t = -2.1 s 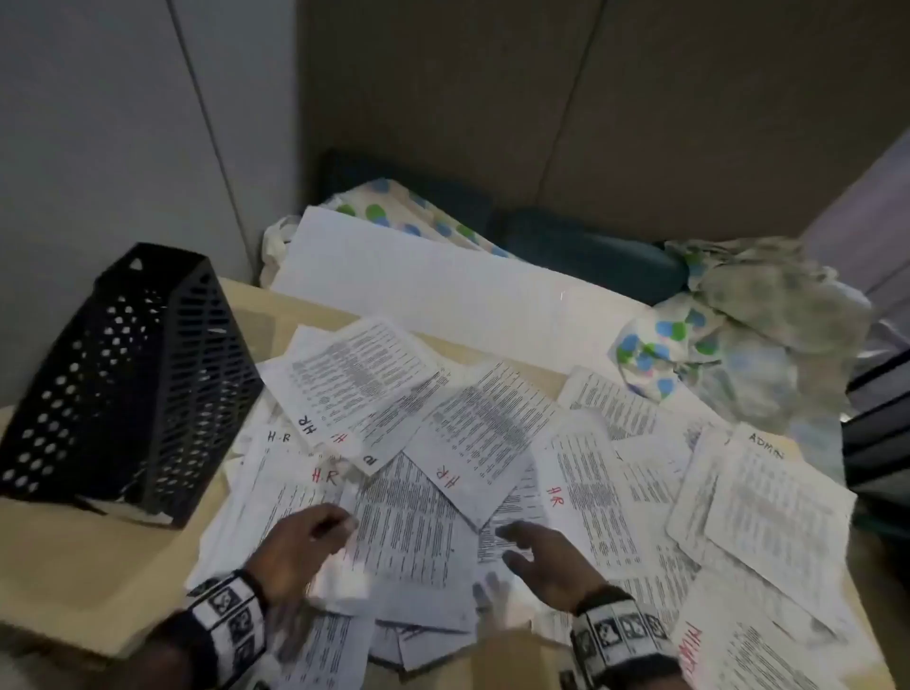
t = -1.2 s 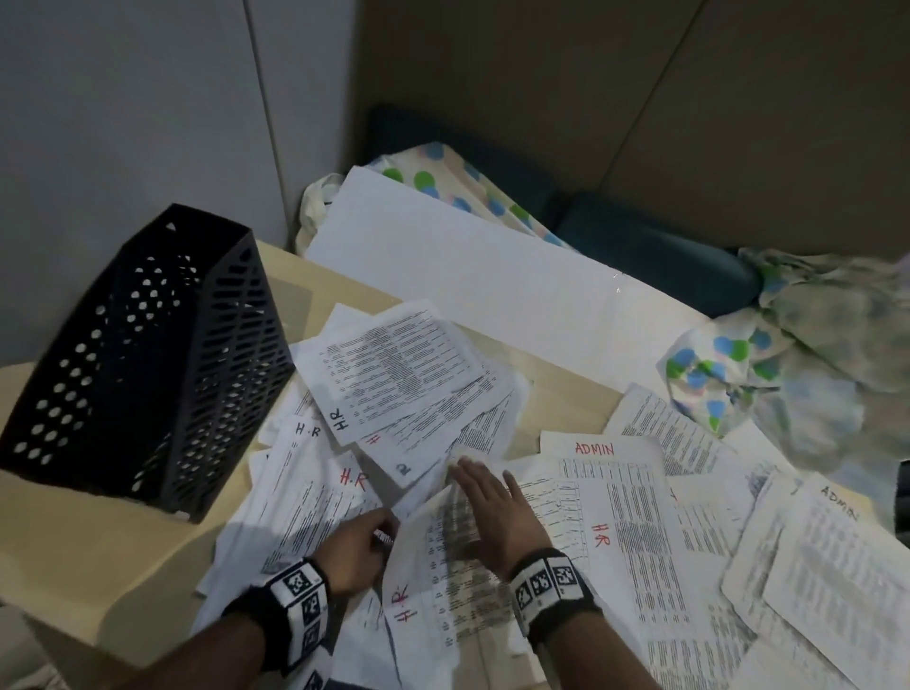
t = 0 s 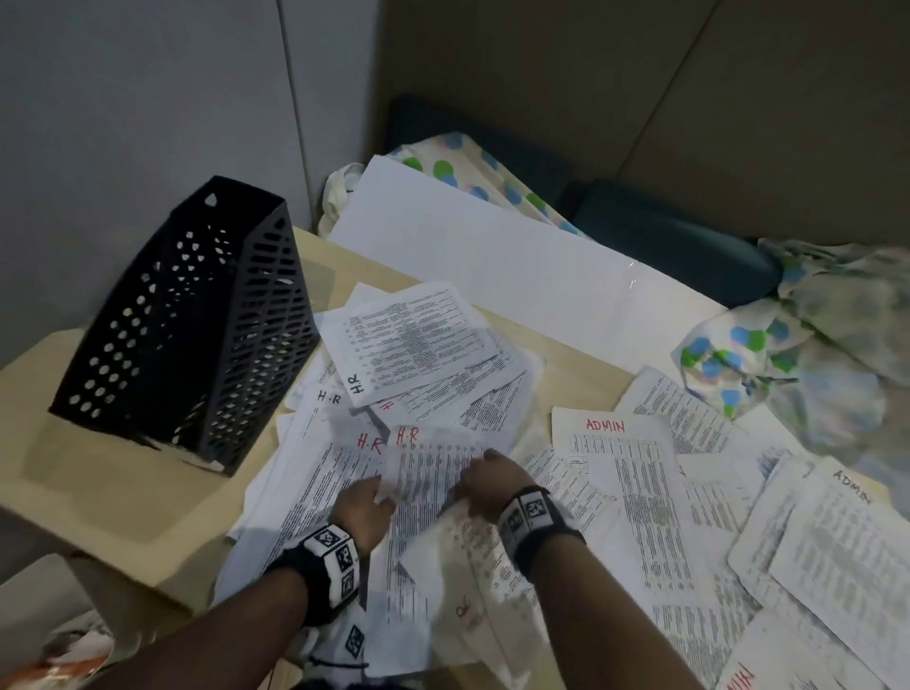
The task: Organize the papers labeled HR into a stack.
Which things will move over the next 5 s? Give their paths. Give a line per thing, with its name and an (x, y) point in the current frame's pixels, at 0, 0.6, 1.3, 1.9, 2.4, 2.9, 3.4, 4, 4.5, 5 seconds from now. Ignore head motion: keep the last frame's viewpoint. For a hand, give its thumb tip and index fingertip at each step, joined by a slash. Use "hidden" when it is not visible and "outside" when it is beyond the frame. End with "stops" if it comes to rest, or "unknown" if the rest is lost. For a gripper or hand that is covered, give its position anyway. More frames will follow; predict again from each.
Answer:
stack of HR papers: (419, 534) (470, 525) (388, 542) (392, 545) (393, 536) (392, 551) (403, 545) (400, 537) (391, 551) (399, 534)
printed sheet with small red HR label: (481, 590) (481, 523) hidden hidden hidden hidden hidden hidden hidden hidden
table sheet with red HR label: (586, 526) (586, 526) (540, 530) (577, 540) (607, 480) (524, 498) (538, 525) (515, 534) (511, 525) (507, 471)
left hand: (393, 493)/(394, 481) (424, 448)/(431, 437) (355, 485)/(340, 466) (351, 489)/(343, 475) (357, 476)/(352, 462) (372, 486)/(359, 466) (369, 482)/(361, 465) (362, 480)/(356, 466) (362, 489)/(357, 470) (359, 479)/(359, 464)
right hand: (465, 501)/(451, 487) (517, 479)/(530, 462) (585, 537)/(637, 522) (670, 532)/(669, 530) (728, 446)/(720, 441) (608, 483)/(605, 460) (640, 483)/(625, 461) (510, 507)/(499, 510) (500, 524)/(477, 442) (538, 406)/(536, 398)

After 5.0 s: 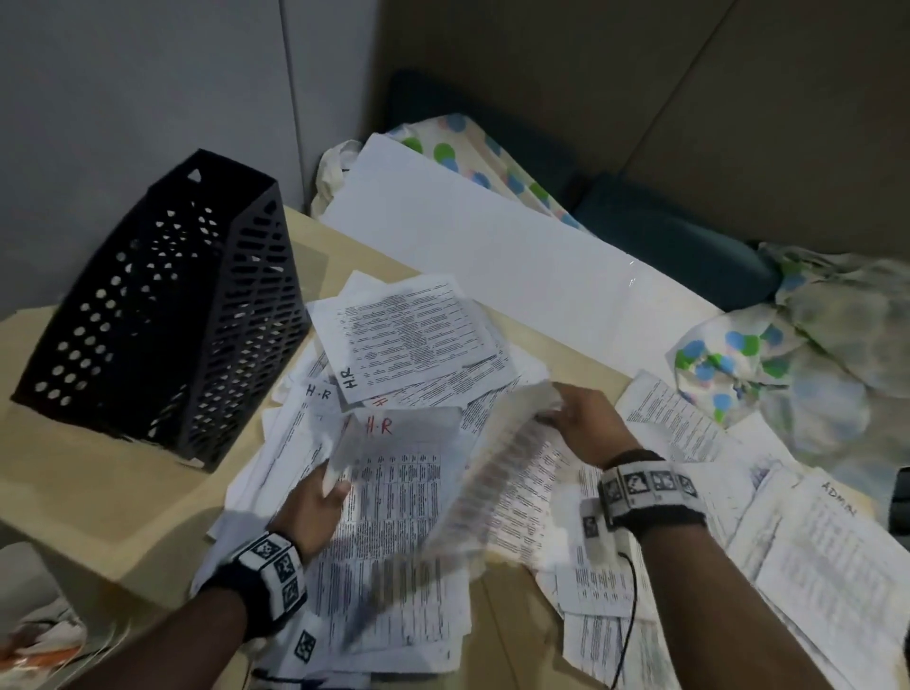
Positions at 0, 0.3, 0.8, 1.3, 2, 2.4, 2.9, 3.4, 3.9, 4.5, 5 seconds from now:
stack of HR papers: (387, 538) (415, 550) (437, 536) (423, 562) (452, 538) (500, 541) (493, 552) (533, 567) (454, 558) (449, 578) (460, 574)
table sheet with red HR label: (505, 484) (475, 470) (440, 533) hidden hidden hidden hidden hidden hidden hidden hidden
bunch of sheets with red H-R label: hidden hidden (302, 490) (302, 490) (302, 490) (333, 558) (323, 560) (418, 547) (457, 566) hidden hidden
left hand: (347, 480)/(347, 464) (389, 453)/(394, 464) (415, 490)/(417, 466) (425, 480)/(413, 403) (367, 446)/(352, 412) (320, 487)/(267, 425) (291, 467)/(289, 461) (375, 432)/(375, 415) (426, 476)/(406, 445) (451, 476)/(468, 451) (429, 445)/(432, 441)
right hand: (537, 412)/(535, 403) (540, 432)/(542, 421) (493, 454)/(523, 446) (501, 472)/(494, 443) (508, 499)/(514, 489) (565, 512)/(565, 529) (562, 513)/(565, 516) (557, 513)/(555, 508) (520, 514)/(527, 502) (521, 499)/(530, 471) (531, 488)/(555, 452)

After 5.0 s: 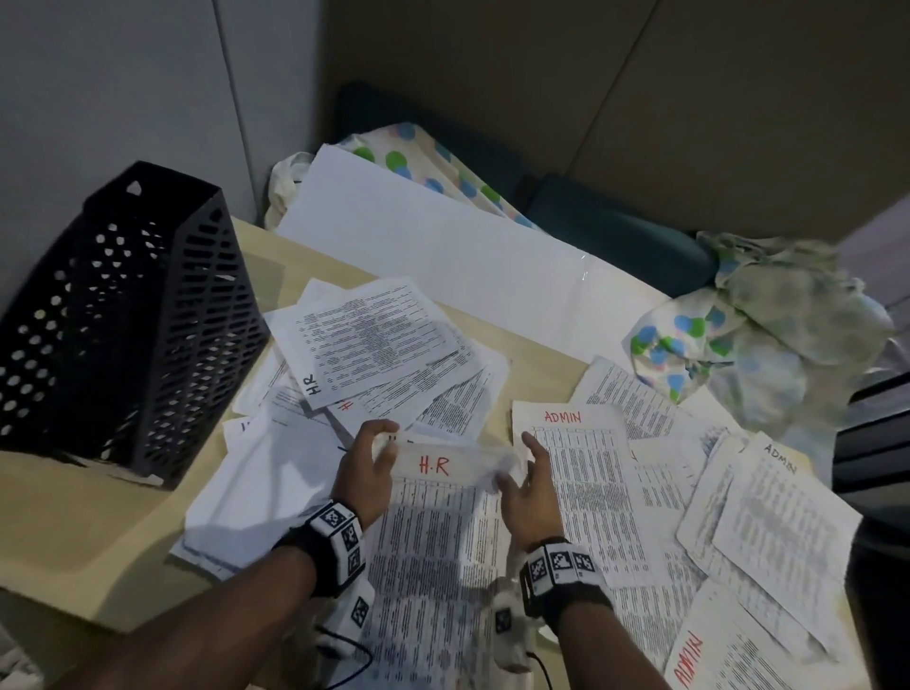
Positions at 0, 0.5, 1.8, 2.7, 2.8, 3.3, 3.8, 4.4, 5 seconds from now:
stack of HR papers: (434, 562) (433, 568) (497, 543) (490, 561) (490, 554) (506, 551) (533, 557) (433, 559) (420, 565)
HR letter with blacked-out lines: (263, 491) (263, 491) (328, 549) (339, 566) (349, 574) (376, 399) (455, 534) (431, 562) (420, 565)
left hand: (394, 440)/(397, 435) (411, 455)/(410, 452) (305, 509)/(264, 449) (347, 508)/(344, 464) (364, 509)/(363, 474) (304, 341)/(303, 316) (406, 461)/(395, 444) (412, 490)/(389, 435) (400, 450)/(396, 449)
right hand: (497, 473)/(518, 436) (492, 478)/(502, 446) (557, 516)/(559, 514) (554, 522)/(551, 522) (556, 519)/(554, 522) (570, 519)/(569, 523) (548, 516)/(543, 518) (513, 499)/(518, 478) (505, 477)/(510, 454)

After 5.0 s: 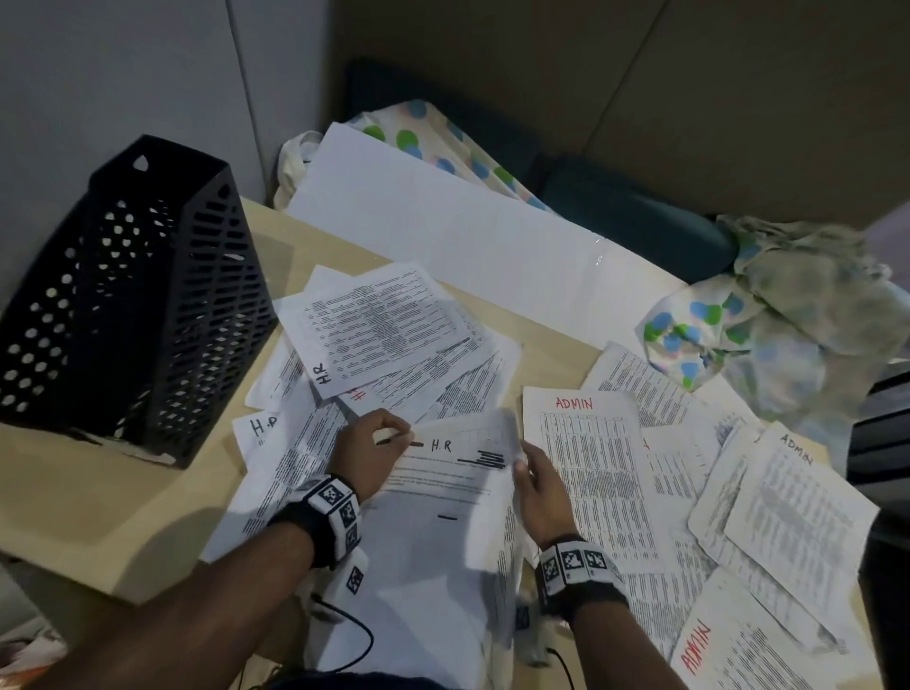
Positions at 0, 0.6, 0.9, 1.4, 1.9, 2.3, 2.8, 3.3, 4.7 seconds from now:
stack of HR papers: (429, 548) (420, 553) (425, 547) (421, 555) (430, 542) (481, 528) (517, 513) (511, 516) (520, 543)
HR letter with blacked-out lines: (429, 548) (420, 553) (425, 547) (421, 555) (430, 542) (481, 528) (517, 513) (511, 516) (520, 543)
bunch of sheets with black HR label: (373, 330) (373, 330) (373, 330) (373, 330) (373, 330) (373, 330) (375, 333) (379, 348) (394, 500)
left hand: (410, 434)/(406, 433) (386, 431)/(372, 418) (396, 444)/(390, 425) (403, 451)/(396, 433) (399, 451)/(394, 445) (389, 433)/(377, 387) (390, 461)/(380, 414) (385, 437)/(357, 379) (286, 424)/(292, 395)
right hand: (516, 462)/(521, 440) (494, 538)/(498, 498) (486, 480)/(508, 456) (496, 445)/(497, 437) (505, 462)/(505, 458) (527, 487)/(539, 483) (562, 478)/(572, 488) (557, 477)/(565, 473) (558, 485)/(563, 489)

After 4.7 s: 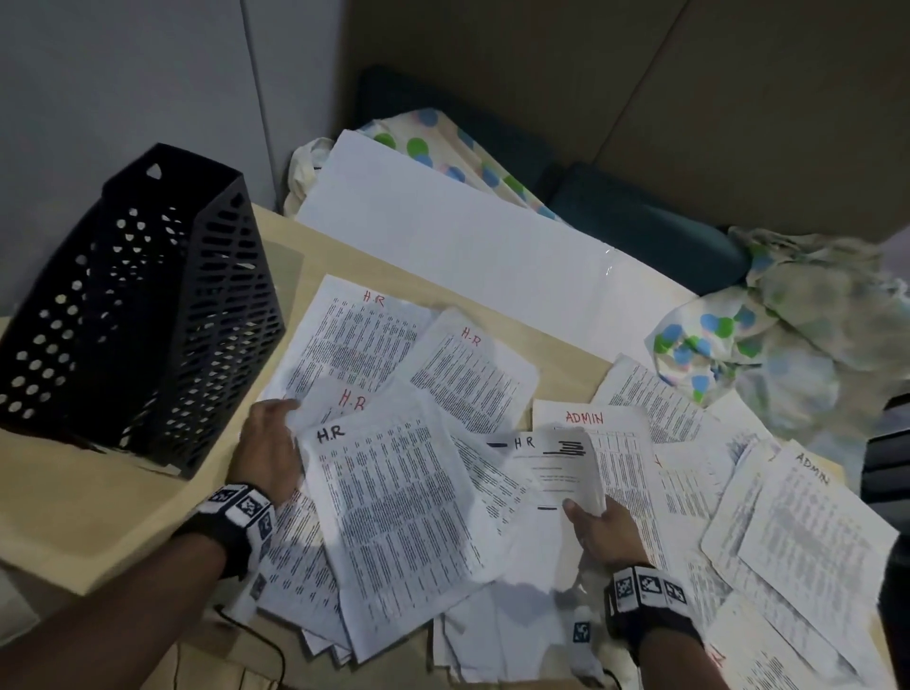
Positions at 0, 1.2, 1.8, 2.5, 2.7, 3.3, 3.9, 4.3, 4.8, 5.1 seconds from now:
stack of HR papers: (529, 562) (520, 539) (457, 553) (458, 556) (453, 557) (464, 563) (469, 549) (519, 524) (517, 540) (515, 539)
HR letter with blacked-out lines: (529, 562) (524, 511) hidden hidden hidden hidden hidden hidden hidden hidden
bunch of sheets with black HR label: (401, 515) (399, 547) (438, 553) (458, 557) (454, 558) (465, 563) (469, 549) (519, 525) (518, 539) (517, 537)
printed sheet with large red H.R label: (306, 526) (306, 526) (306, 526) (306, 526) (306, 526) (306, 526) (306, 526) (365, 514) (409, 462) (438, 474)
printed sheet with red H.R label: (466, 377) (466, 377) (466, 377) (466, 377) (466, 377) (466, 377) (466, 377) (466, 377) (466, 377) (495, 356)
left hand: (293, 435)/(299, 405) (392, 427)/(418, 423) (411, 436)/(412, 430) (460, 471)/(424, 409) (451, 462)/(442, 430) (468, 437)/(450, 434) (451, 421)/(444, 412) (345, 456)/(278, 410) (371, 370)/(354, 378) (408, 400)/(393, 392)
right hand: (568, 502)/(573, 506) (544, 473)/(539, 488) (514, 498)/(510, 508) (516, 504)/(523, 515) (508, 483)/(520, 478) (544, 454)/(545, 451) (510, 509)/(531, 521) (570, 504)/(581, 516) (574, 523)/(587, 533) (576, 520)/(587, 528)

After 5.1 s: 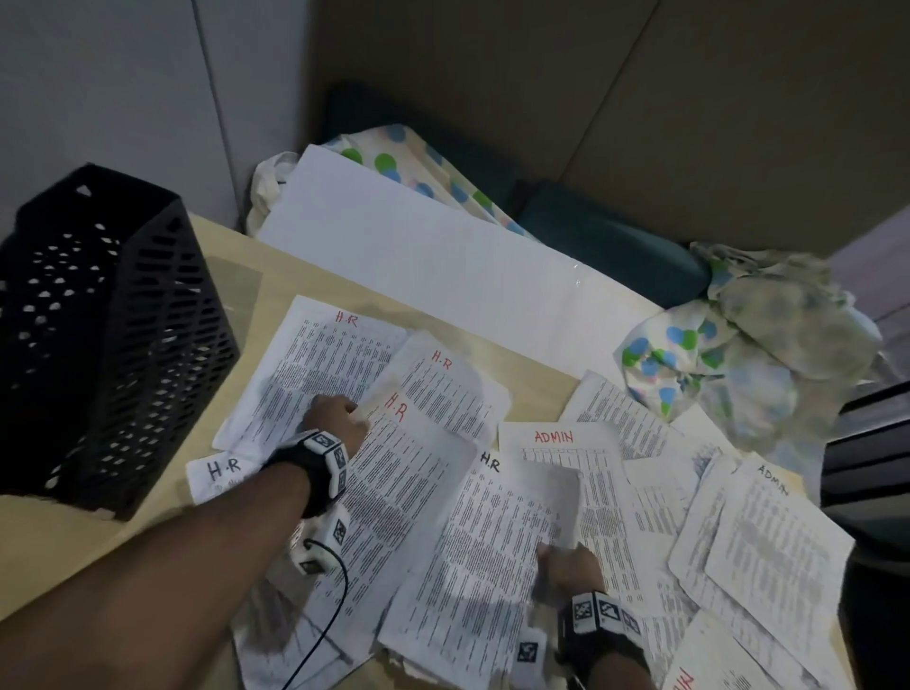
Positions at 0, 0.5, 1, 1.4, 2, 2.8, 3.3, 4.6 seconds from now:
stack of HR papers: (483, 566) (482, 570) (504, 570) (433, 563) (429, 573) (428, 594) (441, 582) (478, 552)
printed sheet with large red H.R label: (384, 519) (417, 411) (424, 542) (414, 579) (425, 585) (427, 595) (439, 584) (474, 559)
printed sheet with red H.R label: (444, 391) (500, 315) (468, 419) (446, 444) (443, 466) hidden hidden hidden
table sheet with red H.R label: (313, 370) (313, 370) (313, 370) (313, 370) (313, 370) (313, 370) (313, 370) (340, 500)
left hand: (369, 425)/(355, 417) (390, 351)/(387, 365) (405, 443)/(379, 452) (384, 487)/(373, 483) (400, 482)/(380, 468) (456, 525)/(479, 471) (392, 442)/(395, 418) (292, 464)/(281, 447)
right hand: (544, 544)/(555, 551) (541, 548)/(552, 557) (513, 517)/(514, 515) (512, 514)/(503, 542) (483, 523)/(500, 489) (487, 504)/(504, 467) (486, 555)/(500, 547) (538, 522)/(546, 535)

